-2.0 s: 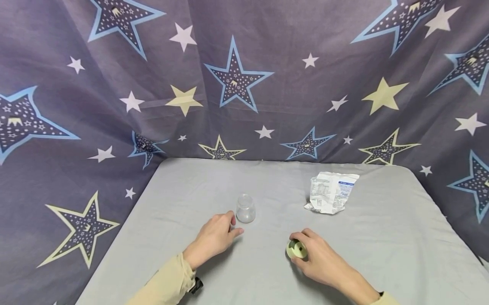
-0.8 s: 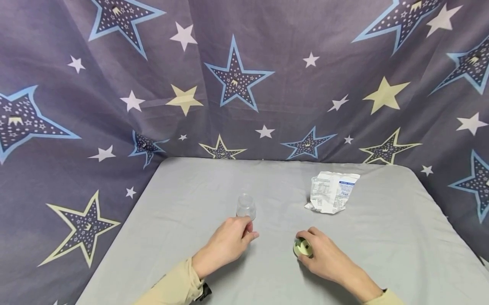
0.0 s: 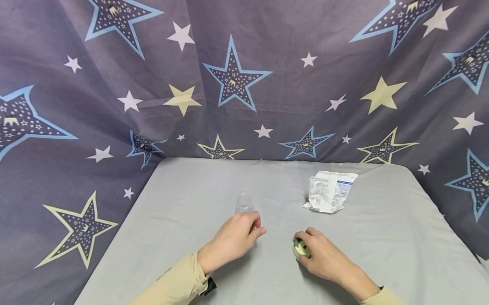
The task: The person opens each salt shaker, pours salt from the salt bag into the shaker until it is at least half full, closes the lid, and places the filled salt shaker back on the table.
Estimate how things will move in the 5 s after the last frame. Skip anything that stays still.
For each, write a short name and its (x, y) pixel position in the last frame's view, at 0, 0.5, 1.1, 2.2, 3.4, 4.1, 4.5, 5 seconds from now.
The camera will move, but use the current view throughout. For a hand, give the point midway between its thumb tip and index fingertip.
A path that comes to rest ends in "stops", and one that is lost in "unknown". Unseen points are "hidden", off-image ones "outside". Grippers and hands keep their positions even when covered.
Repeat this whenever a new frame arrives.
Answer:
left hand: (256, 229) (264, 223) (273, 211) (294, 177) (310, 166) (314, 173) (317, 175) (319, 176)
right hand: (289, 246) (287, 245) (310, 235) (335, 214) (336, 206) stops

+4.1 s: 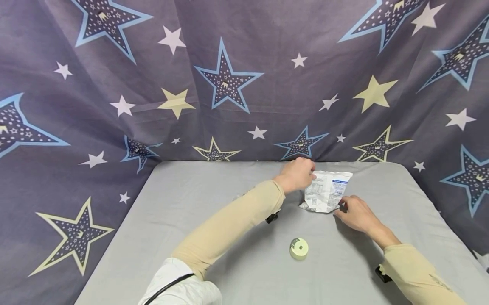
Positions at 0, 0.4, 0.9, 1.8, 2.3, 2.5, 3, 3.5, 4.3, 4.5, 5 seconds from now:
white printed salt bag: (325, 191) (325, 192) (327, 194) (328, 195) (326, 195) (323, 193) (324, 188) (320, 185) (314, 177) (314, 175) (315, 172)
left hand: (309, 173) (312, 175) (314, 176) (315, 177) (313, 178) (312, 176) (312, 170) (307, 164) (299, 156) (300, 153) (298, 150)
right hand: (329, 209) (330, 209) (331, 209) (332, 209) (331, 210) (327, 209) (325, 204) (323, 206) (319, 204) (315, 203) (296, 201)

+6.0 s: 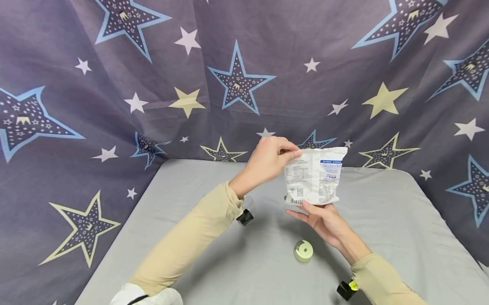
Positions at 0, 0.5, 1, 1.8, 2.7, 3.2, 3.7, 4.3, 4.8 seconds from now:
white printed salt bag: (313, 176) (310, 177) (304, 177) (294, 180) (289, 179) (284, 181) (281, 182) (278, 184) (276, 185)
left hand: (295, 152) (291, 154) (280, 157) (267, 164) (256, 171) (252, 174) (248, 178) (244, 182) (242, 186)
right hand: (295, 190) (292, 194) (288, 195) (281, 199) stops

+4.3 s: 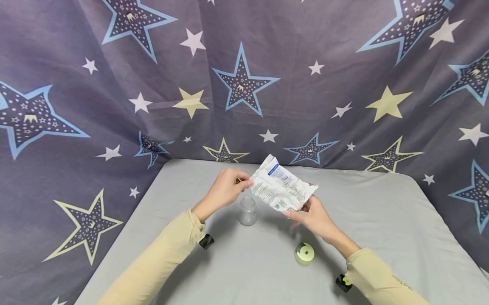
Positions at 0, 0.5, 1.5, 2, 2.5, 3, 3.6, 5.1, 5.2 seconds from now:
white printed salt bag: (280, 186) (278, 187) (274, 187) (272, 188) (271, 186) (270, 186) (269, 186) stops
left hand: (247, 183) (245, 187) (240, 192) (240, 193) (239, 194) stops
right hand: (280, 203) (280, 203) (279, 200) (279, 198) (279, 196) (280, 196) (279, 195) stops

